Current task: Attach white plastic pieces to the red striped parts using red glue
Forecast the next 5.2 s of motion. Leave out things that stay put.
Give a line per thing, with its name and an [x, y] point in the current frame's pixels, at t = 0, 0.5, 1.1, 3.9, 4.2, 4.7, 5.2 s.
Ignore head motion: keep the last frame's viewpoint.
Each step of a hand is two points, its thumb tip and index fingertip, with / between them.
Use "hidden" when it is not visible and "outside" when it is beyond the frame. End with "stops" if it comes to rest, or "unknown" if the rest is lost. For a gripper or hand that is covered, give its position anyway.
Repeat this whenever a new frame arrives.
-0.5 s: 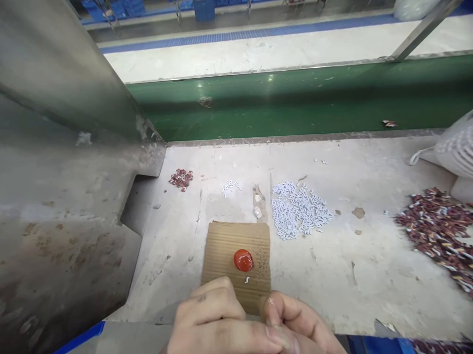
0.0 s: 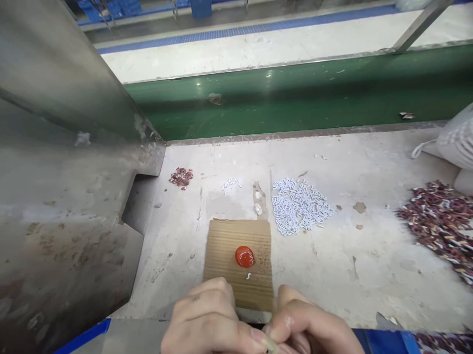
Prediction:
bunch of red striped parts: hidden [208, 294] [196, 286] [228, 265] [224, 266] [217, 262] [190, 268]
small white plastic piece: hidden hidden [253, 264] [293, 277] [265, 265] [256, 260] [253, 259]
left hand: [267, 353]/[268, 344] [222, 301]/[225, 272] [207, 285]/[207, 284] [219, 278]/[237, 276] [222, 276]/[233, 274] [219, 270]/[232, 263] [190, 265]/[192, 258]

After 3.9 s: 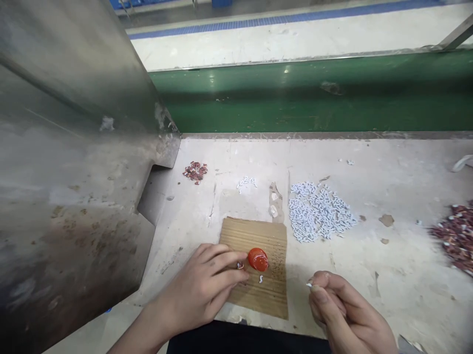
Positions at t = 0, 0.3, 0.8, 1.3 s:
bunch of red striped parts: [239, 265] [235, 266] [228, 261] [202, 264]
small white plastic piece: [309, 285] [280, 270] [269, 263] [267, 261]
left hand: [229, 277]/[249, 277] [233, 275]/[245, 274] [230, 269]/[244, 263] [203, 261]/[204, 254]
right hand: [310, 282]/[307, 290] [290, 274]/[284, 276] [280, 267]/[272, 269] [278, 267]/[272, 270]

